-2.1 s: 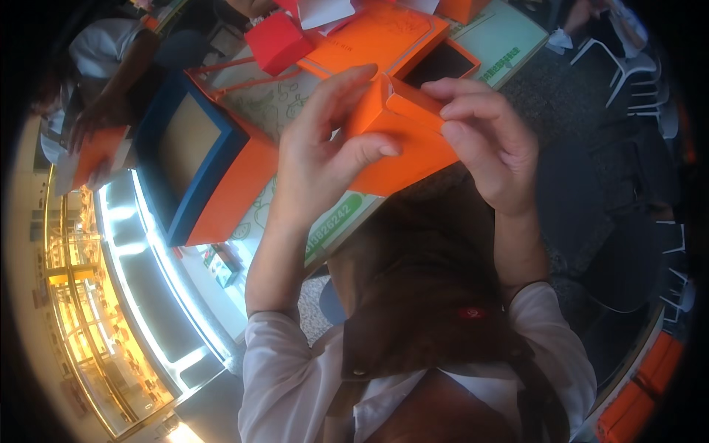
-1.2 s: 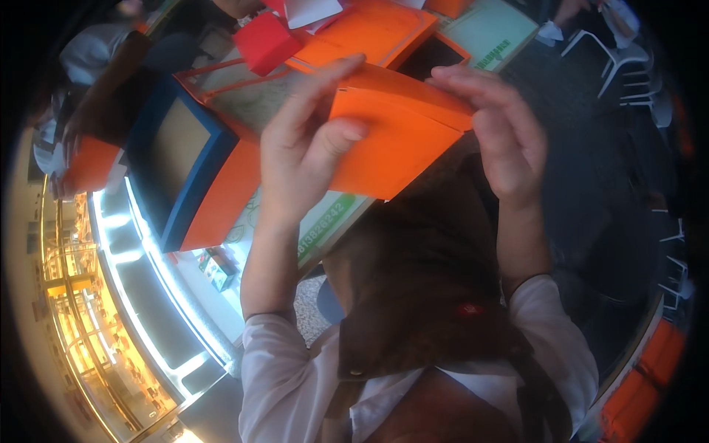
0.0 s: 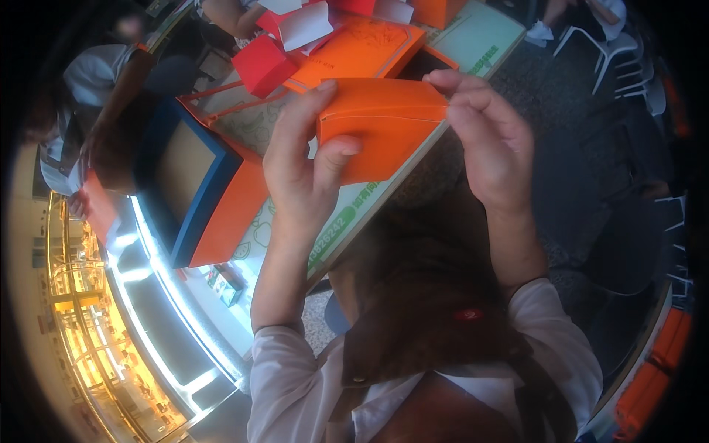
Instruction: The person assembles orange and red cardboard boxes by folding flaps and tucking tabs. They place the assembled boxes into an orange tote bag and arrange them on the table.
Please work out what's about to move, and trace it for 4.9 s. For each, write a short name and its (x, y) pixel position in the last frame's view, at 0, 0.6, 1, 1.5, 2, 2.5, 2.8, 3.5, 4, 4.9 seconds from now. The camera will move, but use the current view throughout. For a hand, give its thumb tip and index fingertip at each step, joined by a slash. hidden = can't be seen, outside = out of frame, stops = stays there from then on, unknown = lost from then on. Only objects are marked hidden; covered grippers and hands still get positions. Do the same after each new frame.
orange folding box: (380, 124) (376, 127) (378, 130) (378, 128) (357, 143) (369, 104) (344, 97) (358, 90) (320, 117) (319, 145)
left hand: (366, 149)/(327, 92) (366, 148)/(333, 96) (368, 140)/(340, 93) (364, 130)/(351, 104) (323, 101)/(302, 80) (350, 118)/(315, 85) (321, 103)/(295, 86) (340, 106)/(317, 92) (304, 130)/(291, 123) (309, 179)/(301, 151)
right hand: (460, 114)/(445, 107) (448, 118)/(442, 118) (439, 119)/(422, 92) (416, 120)/(406, 96) (393, 153)/(392, 109) (419, 107)/(403, 100) (423, 110)/(412, 107) (439, 117)/(431, 111) (431, 144)/(422, 143) (407, 157)/(406, 166)

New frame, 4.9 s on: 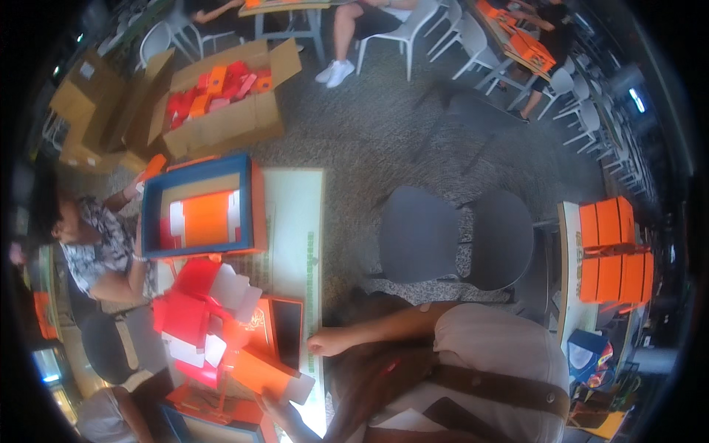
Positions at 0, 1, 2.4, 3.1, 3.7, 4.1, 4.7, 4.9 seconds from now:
orange folding box: (266, 374) (258, 359) (206, 315) (209, 355) (200, 366) (198, 377) (201, 360) (191, 360)
red folding box: hidden hidden hidden hidden hidden (200, 294) (213, 221) (230, 140)
left hand: (278, 393)/(264, 388) (251, 383)/(247, 365) (202, 340)/(200, 332) (212, 379)/(211, 371) (210, 382)/(213, 376) (205, 396)/(206, 384) (210, 381)/(208, 375) (202, 377)/(198, 379)
right hand: (312, 352)/(314, 353) (362, 306)/(360, 303) (320, 270)/(325, 268) (308, 236)/(309, 237) (214, 239)/(212, 230) (225, 290)/(200, 293) (219, 203)/(215, 204) (245, 144)/(243, 147)

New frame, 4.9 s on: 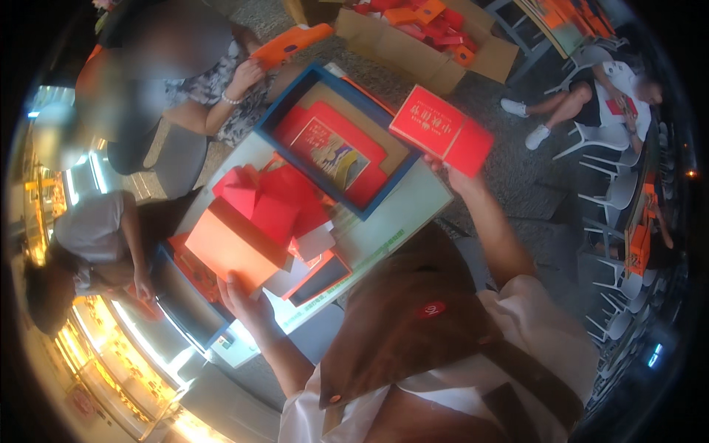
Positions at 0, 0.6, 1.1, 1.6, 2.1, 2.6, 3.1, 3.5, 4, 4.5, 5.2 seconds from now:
orange folding box: (235, 246) (387, 135) (435, 87) (447, 86) hidden hidden hidden hidden hidden hidden hidden
red folding box: (441, 131) (483, 120) (482, 64) (473, 38) hidden hidden hidden hidden hidden hidden hidden
red folding box: (274, 216) (274, 216) (274, 216) (274, 216) (274, 216) (274, 216) (267, 228) (269, 232) (305, 190) (443, 67) hidden
red folding box: (238, 188) (238, 188) (238, 188) (238, 188) (238, 188) (238, 188) (235, 219) (227, 225) (333, 89) (467, 45) hidden
left hand: (238, 271)/(226, 262) (376, 151)/(362, 137) (431, 90)/(415, 87) (444, 87)/(429, 83) (450, 131)/(434, 128) (397, 211)/(392, 208) (273, 235)/(276, 239) (277, 244)/(277, 240) (298, 221)/(286, 216) (436, 75)/(428, 76) (451, 134)/(441, 130)
right hand: (442, 136)/(435, 130) (472, 130)/(468, 129) (476, 73)/(471, 75) (457, 96)/(445, 97) (455, 70)/(450, 79) (402, 129)/(394, 129) (241, 192)/(243, 165) (246, 203)/(249, 202) (376, 104)/(365, 108) (478, 66)/(473, 71) (457, 121)/(455, 126)

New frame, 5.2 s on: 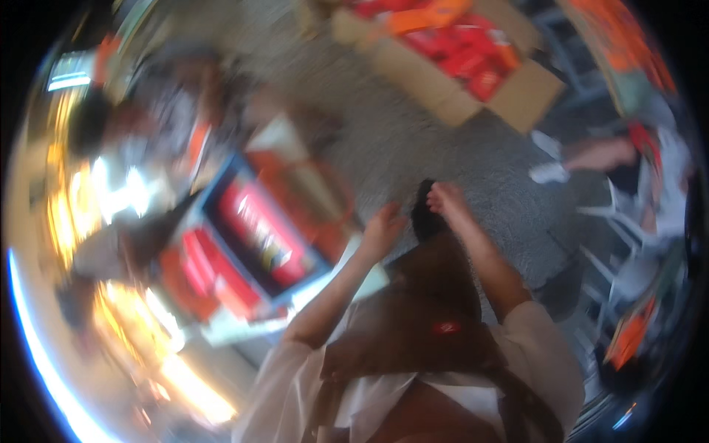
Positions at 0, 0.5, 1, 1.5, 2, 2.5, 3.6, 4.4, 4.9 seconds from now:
red folding box: (236, 272) (236, 272) (246, 261) (224, 295) (216, 266) (203, 289) hidden hidden hidden
red folding box: (195, 242) (195, 242) (195, 242) (208, 231) (207, 239) (193, 278) hidden hidden hidden
left hand: (404, 218)/(400, 205) (315, 312)/(321, 307) (260, 281)/(252, 278) (236, 314)/(236, 301) (224, 285)/(225, 273) (218, 319)/(214, 306) (431, 84)/(415, 67) (342, 270)/(340, 255) (222, 282)/(205, 282)
right hand: (437, 186)/(435, 188) (286, 266)/(283, 258) (236, 242)/(224, 228) (199, 210)/(190, 187) (206, 233)/(208, 214) (195, 285)/(200, 246) (492, 92)/(486, 102) (398, 158)/(397, 158) (239, 278)/(239, 267)

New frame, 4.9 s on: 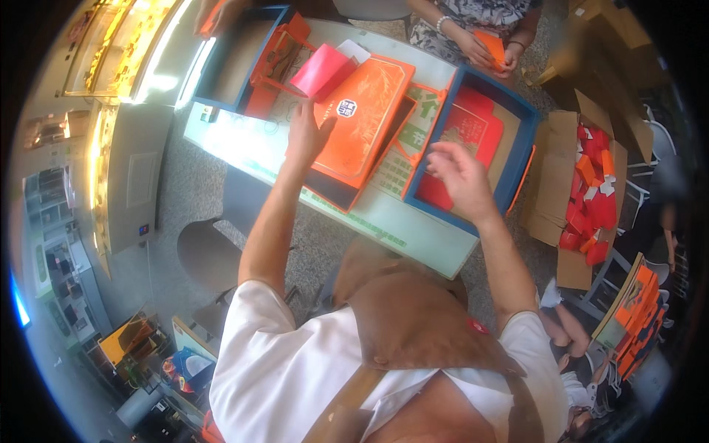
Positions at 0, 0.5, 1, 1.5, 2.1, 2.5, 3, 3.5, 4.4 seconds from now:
red folding box: (323, 71) (324, 74) (313, 81) (488, 159) (533, 259) (535, 229) hidden hidden hidden
left hand: (333, 117)/(313, 96) (315, 87)/(314, 86) (307, 96)/(305, 95) (478, 175)/(468, 139) (500, 262)/(507, 235) (486, 245)/(488, 224) (483, 242)/(486, 217) (475, 246)/(481, 223) (384, 226)/(391, 209)
right hand: (436, 158)/(433, 150) (400, 195)/(401, 188) (414, 209)/(415, 203) (475, 245)/(486, 227) (515, 280)/(513, 268) (523, 244)/(515, 239) (604, 185)/(594, 185) (503, 239)/(493, 241) (493, 257)/(486, 256)

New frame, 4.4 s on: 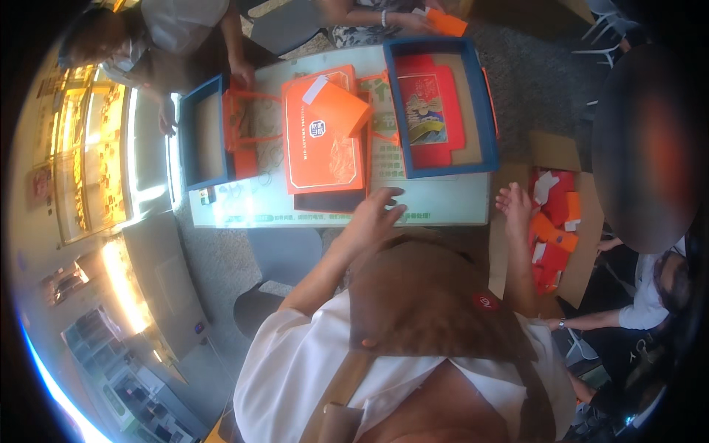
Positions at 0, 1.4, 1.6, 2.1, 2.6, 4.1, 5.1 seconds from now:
orange folding box: (338, 107) (338, 107) (342, 104) (411, 67) (564, 90) hidden hidden
flat red illustrated box blank: (428, 111) (428, 111) (428, 111) (428, 111) (428, 111) (457, 97) (379, 186)
left hand: (402, 208)/(400, 191) (336, 202)/(334, 188) (311, 211)/(310, 199) (296, 207)/(296, 198) (315, 208)/(313, 198) (273, 178)/(276, 175) (265, 178)/(261, 160)
right hand: (512, 183)/(506, 186) (393, 155)/(399, 143) (361, 107)/(380, 98) (436, 100)/(431, 98) (539, 107)/(536, 109) (501, 133)/(508, 129) (410, 217)/(415, 204)

